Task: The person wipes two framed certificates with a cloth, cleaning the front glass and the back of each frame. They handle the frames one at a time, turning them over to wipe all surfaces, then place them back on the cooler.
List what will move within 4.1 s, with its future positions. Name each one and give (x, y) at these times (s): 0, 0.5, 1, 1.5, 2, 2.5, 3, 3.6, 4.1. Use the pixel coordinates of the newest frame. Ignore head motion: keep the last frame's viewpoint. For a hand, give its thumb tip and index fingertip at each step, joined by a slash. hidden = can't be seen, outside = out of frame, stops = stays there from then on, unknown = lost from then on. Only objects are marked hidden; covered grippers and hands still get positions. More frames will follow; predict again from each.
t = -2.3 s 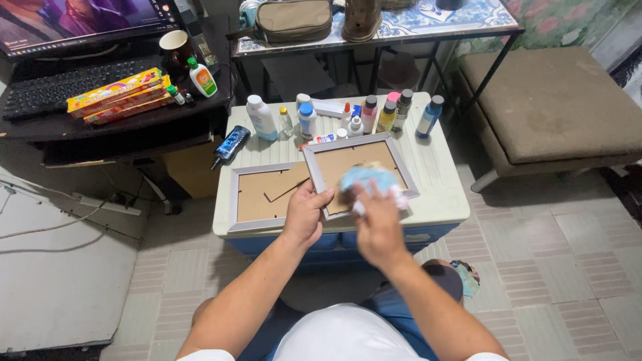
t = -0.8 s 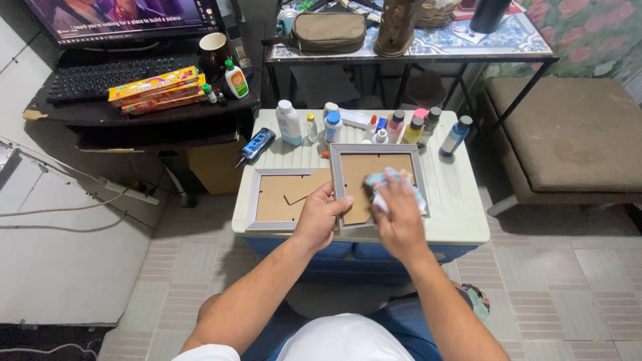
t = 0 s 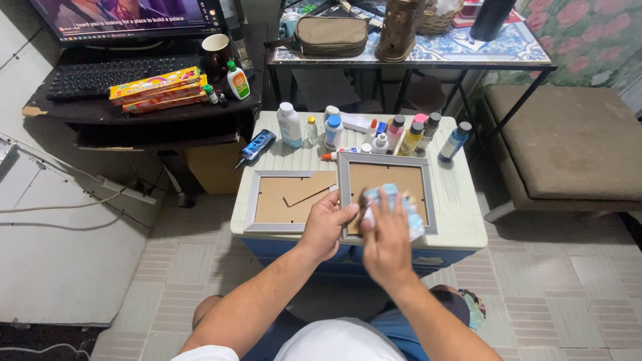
wooden framed certificate: (386, 195) (392, 202) (400, 209) (376, 189) (370, 171) (401, 211) (391, 202) (391, 210) (388, 213)
light blue and pink patterned cloth: (393, 206) (366, 193) (380, 168) (430, 185) (404, 203) (459, 222) (451, 215) (388, 201) (406, 186)
left hand: (356, 206)/(354, 196) (359, 219)/(356, 203) (366, 220)/(363, 203) (348, 203)/(347, 185) (343, 200)/(345, 193) (355, 221)/(368, 222) (341, 200)/(345, 188) (349, 200)/(353, 200) (352, 209)/(355, 206)
right hand: (362, 222)/(364, 197) (354, 211)/(350, 185) (372, 193)/(364, 177) (430, 192)/(428, 179) (406, 213)/(399, 215) (483, 195)/(466, 179) (455, 206)/(453, 199) (373, 213)/(383, 186) (388, 187)/(412, 168)

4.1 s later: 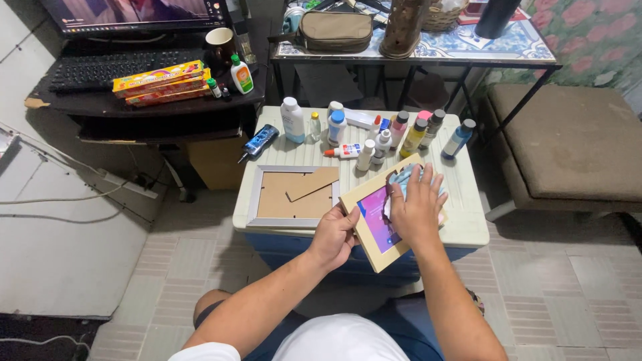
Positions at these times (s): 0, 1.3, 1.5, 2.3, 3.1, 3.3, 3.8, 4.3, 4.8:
wooden framed certificate: (391, 212) (391, 213) (388, 211) (386, 191) (383, 219) (390, 244) (388, 245) (432, 237) (435, 239)
wooden framed certificate: (294, 196) (294, 196) (294, 196) (294, 196) (294, 196) (294, 196) (294, 196) (300, 202) (282, 187)
light blue and pink patterned cloth: (409, 186) (386, 205) (419, 188) (359, 205) (444, 195) (421, 201) (428, 236) (476, 249) (478, 256)
left hand: (356, 208)/(358, 204) (352, 210)/(354, 203) (352, 211)/(354, 204) (343, 199)/(344, 192) (339, 201)/(344, 197) (365, 215)/(367, 211) (352, 201)/(360, 200) (317, 239)/(323, 224) (264, 216)/(277, 199)
right hand: (392, 186)/(415, 168) (367, 218)/(389, 188) (399, 194)/(429, 175) (334, 230)/(345, 198) (454, 199)/(442, 190) (437, 200)/(414, 195) (411, 224)/(403, 220) (468, 226)/(464, 219) (473, 232)/(469, 225)

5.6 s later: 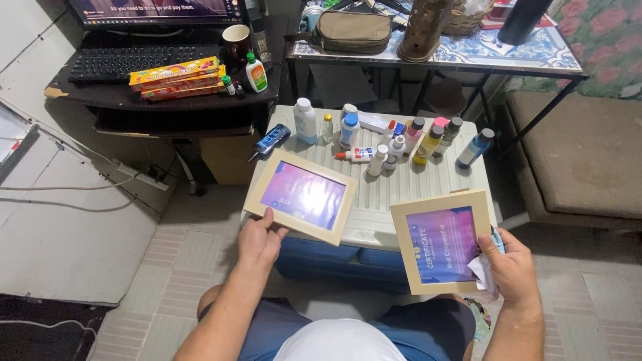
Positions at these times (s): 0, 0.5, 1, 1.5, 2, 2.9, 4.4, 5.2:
wooden framed certificate: (443, 244) (438, 243) (423, 236) (368, 237) (336, 216) (303, 200) (288, 193) (288, 193)
wooden framed certificate: (301, 196) (303, 196) (298, 204) (301, 199) (287, 199) (287, 199) hidden hidden
light blue and pink patterned cloth: (487, 264) (481, 263) (468, 257) (412, 285) (366, 266) (367, 219) (450, 204) (475, 145)
blue paint bottle with dark cap: (475, 149) (475, 149) (475, 149) (475, 149) (475, 149) (475, 149) (475, 149) (462, 160)
left hand: (265, 212)/(266, 209) (269, 210)/(268, 206) (271, 169)/(265, 165) (297, 165)/(297, 159) (294, 227)/(289, 216) (263, 210)/(240, 193) (264, 230)/(243, 206) (317, 221)/(297, 192)
right hand: (484, 238)/(480, 230) (478, 238)/(474, 232) (460, 223)/(456, 225) (410, 239)/(405, 238) (372, 226)/(368, 223) (348, 221)/(354, 186) (442, 167)/(451, 162) (469, 147)/(482, 142)

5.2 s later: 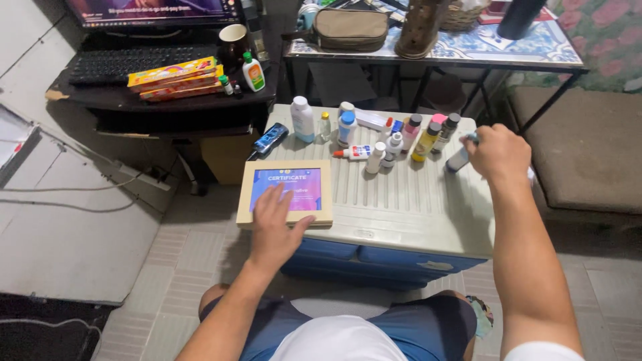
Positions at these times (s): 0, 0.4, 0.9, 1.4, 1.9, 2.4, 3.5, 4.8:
light blue and pink patterned cloth: (473, 142) (401, 202) (438, 190) (364, 191) (358, 190) (382, 192) (378, 183) (362, 200)
blue paint bottle with dark cap: (460, 157) (388, 217) (384, 208) hidden hidden hidden (384, 209) hidden
left hand: (315, 220)/(294, 192) (385, 235)/(378, 203) (391, 225)/(383, 206) (369, 209)/(373, 205) (373, 211)/(372, 215) (388, 225)/(380, 217) (389, 224)/(376, 215) (388, 221)/(380, 207)
right hand: (467, 145)/(480, 139) (390, 213)/(390, 193) (442, 160)/(438, 157) (358, 190)/(366, 182) (362, 196)/(365, 182) (382, 179)/(389, 180) (378, 157)/(388, 179) (361, 189)/(382, 196)

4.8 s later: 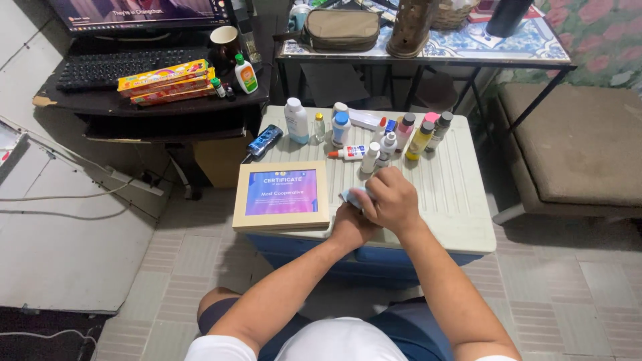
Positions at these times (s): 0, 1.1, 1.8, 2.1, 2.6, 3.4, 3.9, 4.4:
light blue and pink patterned cloth: (355, 198) (372, 185) (373, 188) (391, 201) (399, 182) (383, 196) (385, 176) (378, 190)
blue paint bottle with dark cap: hidden (372, 208) (373, 205) (372, 203) (367, 196) (374, 224) hidden hidden
left hand: (382, 218)/(374, 203) (388, 222)/(367, 215) (380, 217)/(367, 215) (380, 219)/(363, 212) (380, 214)/(368, 205) (384, 235)/(388, 206) (378, 206)/(371, 205) (378, 195)/(373, 184)
right hand: (354, 186)/(375, 192) (365, 174)/(376, 173) (372, 181)/(374, 176) (399, 174)/(391, 173) (427, 168)/(416, 167) (358, 195)/(365, 183) (350, 184)/(372, 174) (359, 205)/(366, 188)

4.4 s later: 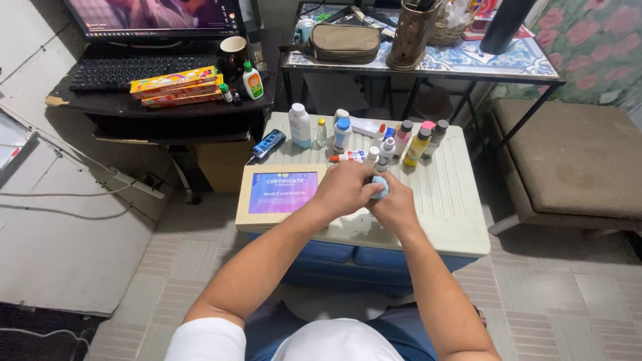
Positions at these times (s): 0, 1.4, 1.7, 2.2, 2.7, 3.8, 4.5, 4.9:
light blue and pink patterned cloth: (380, 187) (386, 195) (397, 188) (394, 177) (389, 203) (402, 180) (397, 198) (398, 217)
blue paint bottle with dark cap: hidden (379, 195) (379, 190) (387, 184) (386, 199) (352, 185) (396, 194) (395, 202)
left hand: (381, 188)/(376, 179) (385, 185)/(385, 161) (382, 181)/(383, 158) (395, 189)/(393, 174) (391, 199)/(394, 184) (360, 174)/(343, 135) (412, 209)/(415, 197) (406, 204)/(405, 188)
right hand: (362, 200)/(369, 185) (402, 167)/(379, 193) (407, 176)/(394, 178) (406, 168)/(389, 178) (397, 172)/(388, 192) (418, 171)/(406, 182) (408, 180)/(396, 195) (402, 176)/(396, 196)

